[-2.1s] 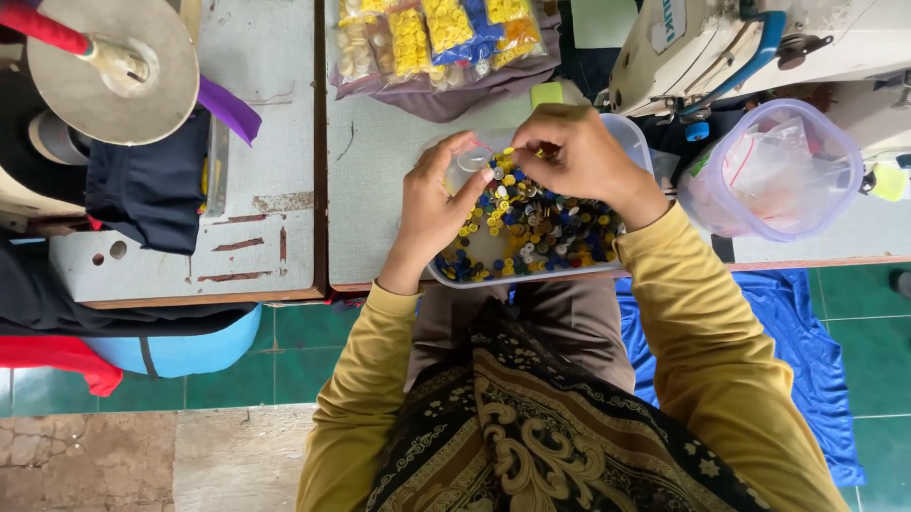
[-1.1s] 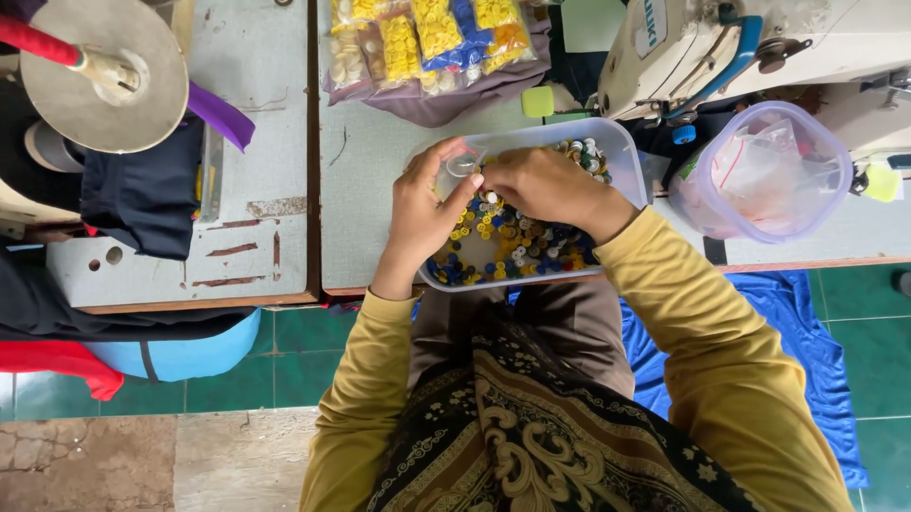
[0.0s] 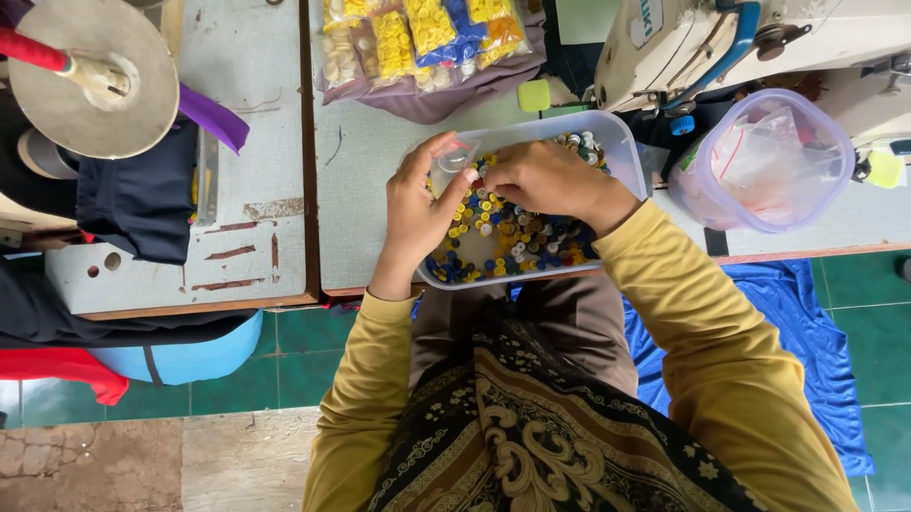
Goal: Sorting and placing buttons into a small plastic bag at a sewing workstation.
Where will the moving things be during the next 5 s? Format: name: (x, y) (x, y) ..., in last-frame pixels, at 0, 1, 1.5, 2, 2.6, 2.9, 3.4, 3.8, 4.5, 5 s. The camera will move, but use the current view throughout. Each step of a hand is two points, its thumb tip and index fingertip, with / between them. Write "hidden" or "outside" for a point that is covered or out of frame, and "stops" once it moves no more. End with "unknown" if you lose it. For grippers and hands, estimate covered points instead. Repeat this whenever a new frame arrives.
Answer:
small clear plastic bag: (451, 162) (458, 170) (466, 175) (450, 164) stops
left hand: (473, 173)/(453, 133) (476, 174)/(460, 138) (487, 190)/(473, 156) (471, 171)/(453, 138) stops
right hand: (492, 185)/(489, 195) (497, 162)/(491, 165) (479, 163)/(477, 162) (502, 176)/(490, 177) (485, 210)/(475, 207) (487, 209)/(474, 212) (502, 159)/(491, 159) (500, 145)/(490, 143) (490, 203)/(491, 205) (495, 213)/(498, 227)

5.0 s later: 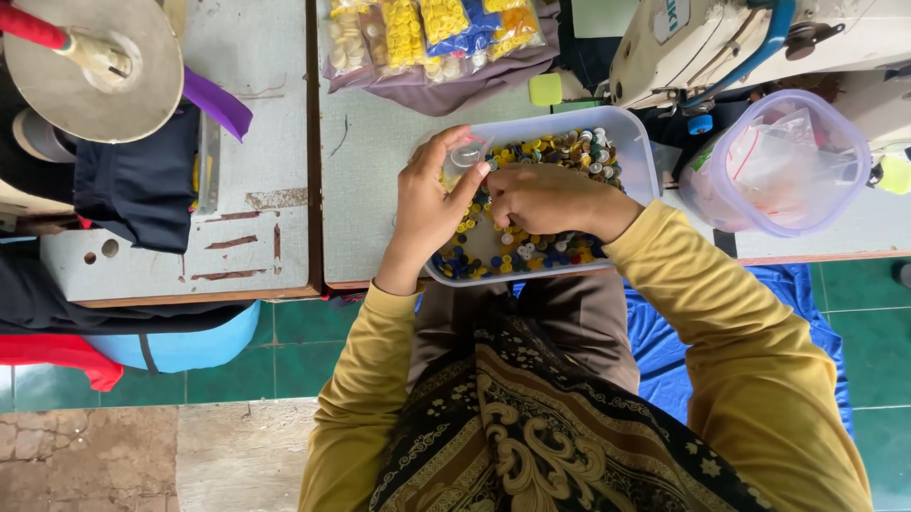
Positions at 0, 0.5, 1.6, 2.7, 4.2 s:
right hand: (503, 207)/(505, 222) (495, 220)/(493, 222) (508, 210)/(499, 221) (500, 203)/(488, 213) (491, 234)/(495, 238)

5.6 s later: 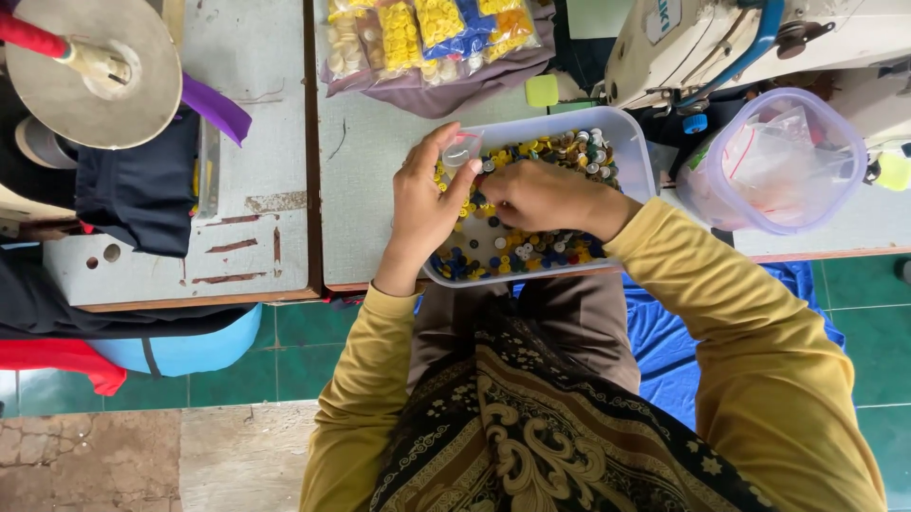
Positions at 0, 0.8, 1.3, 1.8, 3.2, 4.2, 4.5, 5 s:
left hand: (479, 161)/(457, 120) (481, 163)/(459, 123) (483, 167)/(468, 131) (483, 165)/(463, 126) (484, 164)/(462, 126) (485, 166)/(465, 127) (484, 166)/(465, 127) (488, 170)/(471, 132)
right hand: (495, 207)/(501, 209) (495, 216)/(484, 213) (497, 133)/(505, 136) (502, 176)/(496, 179) (487, 189)/(489, 176) (480, 206)/(479, 193) (490, 195)/(490, 199) (491, 136)/(471, 134)

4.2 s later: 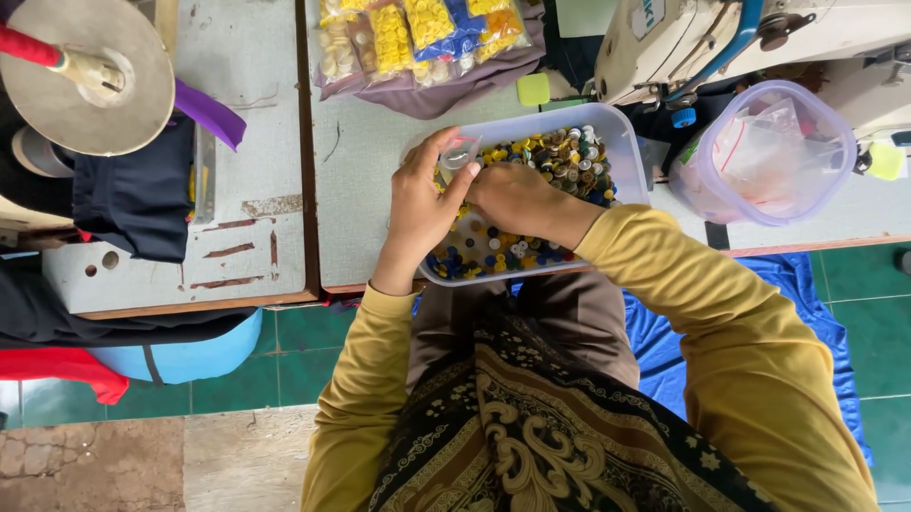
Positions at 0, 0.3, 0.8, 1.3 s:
right hand: (475, 206)/(474, 193) (485, 195)/(485, 199) (482, 135)/(462, 134) (496, 198)/(493, 204)

